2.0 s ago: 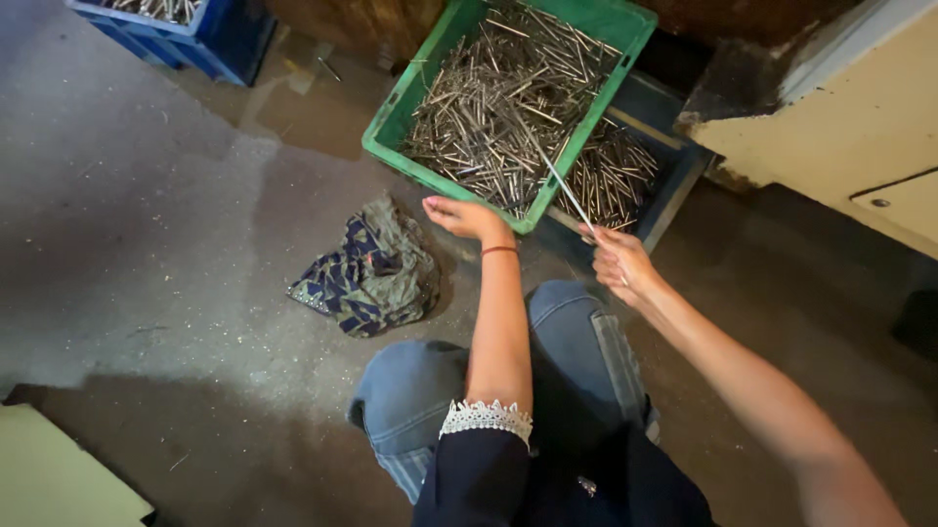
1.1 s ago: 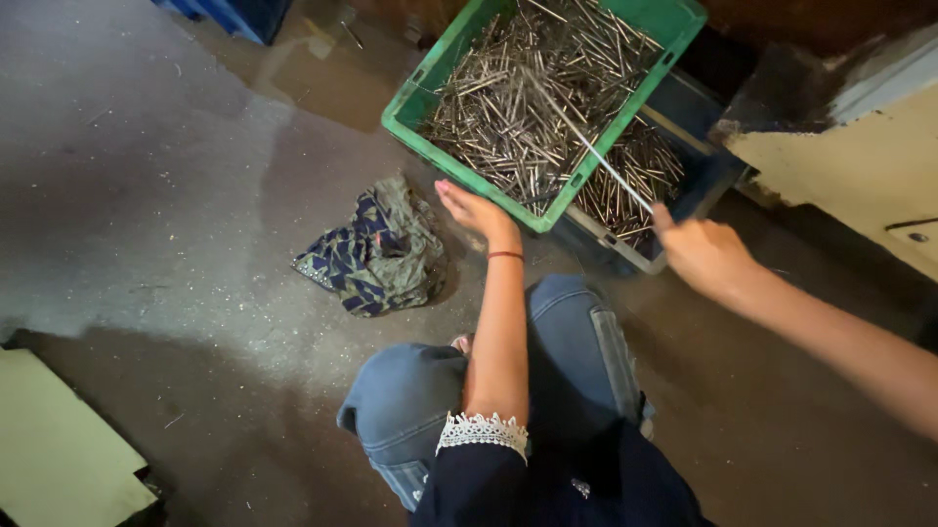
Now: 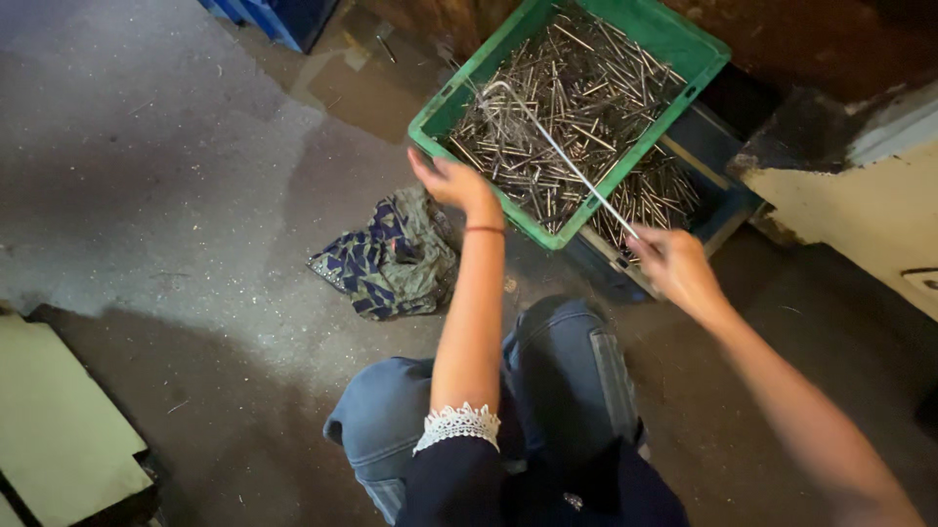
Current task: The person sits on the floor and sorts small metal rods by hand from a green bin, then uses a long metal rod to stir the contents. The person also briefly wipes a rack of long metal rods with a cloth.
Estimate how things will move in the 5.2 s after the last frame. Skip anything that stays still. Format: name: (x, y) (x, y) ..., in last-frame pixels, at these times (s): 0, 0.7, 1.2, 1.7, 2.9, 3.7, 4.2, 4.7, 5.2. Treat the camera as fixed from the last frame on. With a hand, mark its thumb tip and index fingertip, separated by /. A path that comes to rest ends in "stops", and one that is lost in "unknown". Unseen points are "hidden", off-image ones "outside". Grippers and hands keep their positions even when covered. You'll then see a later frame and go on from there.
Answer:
long hooked metal rod: (582, 177) (580, 141) (691, 197) (672, 216) (595, 164) (688, 92) (609, 129) (553, 163) (569, 193)
tangle of curly metal shavings: (503, 114) (502, 144) (548, 166) (543, 188) (530, 68) (595, 9) (525, 49) (487, 109) (504, 107)
left hand: (428, 143)/(399, 135) (451, 114)/(399, 117) (437, 111)/(395, 118) (424, 115)/(386, 118) (426, 122)/(408, 124) (432, 115)/(412, 116) (422, 117)/(402, 120) (429, 119)/(388, 111) (517, 160)/(478, 73)
right hand: (624, 235)/(617, 226) (676, 180)/(659, 151) (838, 252)/(808, 222) (772, 244)/(774, 242) (630, 222)/(612, 212) (711, 159)/(704, 147) (679, 242)/(678, 212) (642, 265)/(633, 229) (640, 283)/(635, 256)

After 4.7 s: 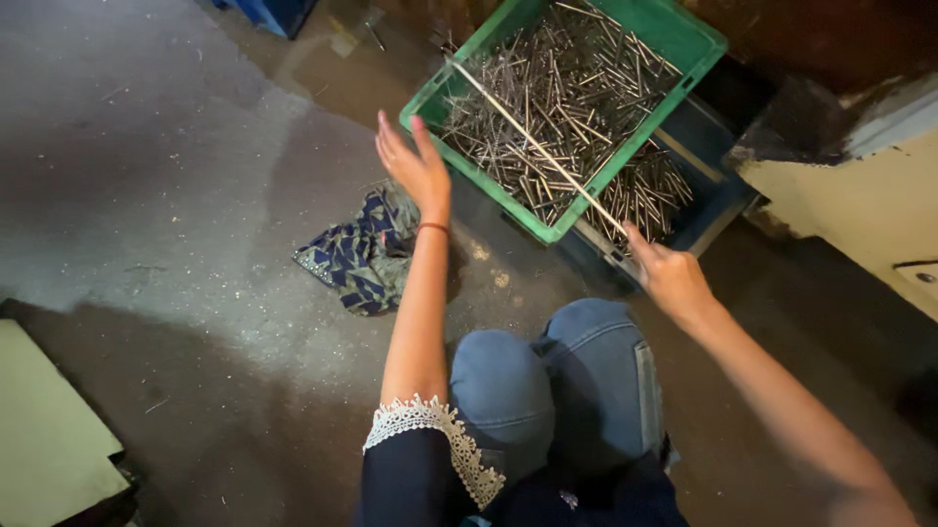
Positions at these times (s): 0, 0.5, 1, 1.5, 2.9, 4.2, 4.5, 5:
long hooked metal rod: (545, 155) (562, 187) (556, 181) (547, 175) (540, 182) (577, 205) (606, 227) (605, 210)
tangle of curly metal shavings: (479, 100) (496, 98) (488, 98) (480, 87) (477, 110) (483, 121) (501, 133) (519, 124)
left hand: (419, 108)/(377, 99) (510, 152)/(471, 62) (501, 142)/(448, 57) (512, 143)/(417, 68) (464, 103)/(462, 112) (451, 88)/(447, 101) (471, 94)/(464, 103) (497, 88)/(461, 58)
right hand: (634, 259)/(625, 223) (632, 277)/(627, 251) (623, 284)/(618, 259) (612, 281)/(599, 260) (612, 292)/(597, 272) (643, 321)/(641, 298) (684, 348)/(680, 324) (667, 327)/(665, 303)

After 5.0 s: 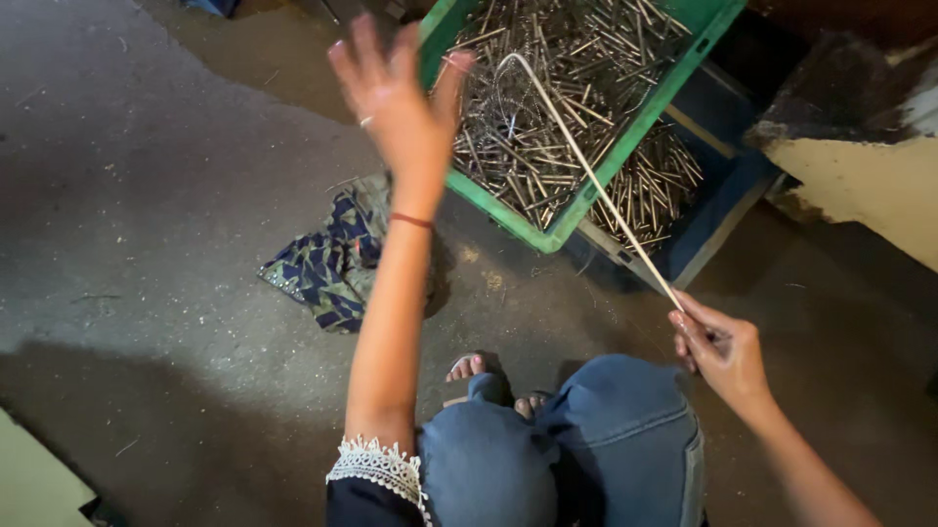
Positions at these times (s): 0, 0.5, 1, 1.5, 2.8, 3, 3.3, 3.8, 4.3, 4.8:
long hooked metal rod: (604, 195) (623, 198) (612, 199) (605, 211) (627, 212) (600, 196) (662, 127) (684, 145) (680, 222) (669, 225)
tangle of curly metal shavings: (501, 102) (514, 84) (512, 88) (509, 90) (502, 116) (490, 119) (471, 124) (456, 133) (448, 132) (442, 132)
left hand: (474, 65)/(428, 31) (537, 97)/(527, 79) (531, 100)/(517, 92) (516, 94)/(510, 91) (517, 125)/(506, 93) (501, 113)/(483, 82) (463, 94)/(441, 77) (526, 158)/(530, 124) (536, 183)/(522, 144) (515, 146)/(509, 130)
right hand: (678, 320)/(674, 293) (711, 337)/(711, 302) (697, 345)/(698, 310) (690, 351)/(690, 315) (748, 345)/(747, 310) (714, 328)/(713, 297) (692, 268)/(697, 244) (709, 238)/(717, 210) (741, 367)/(745, 319) (724, 353)/(724, 321)

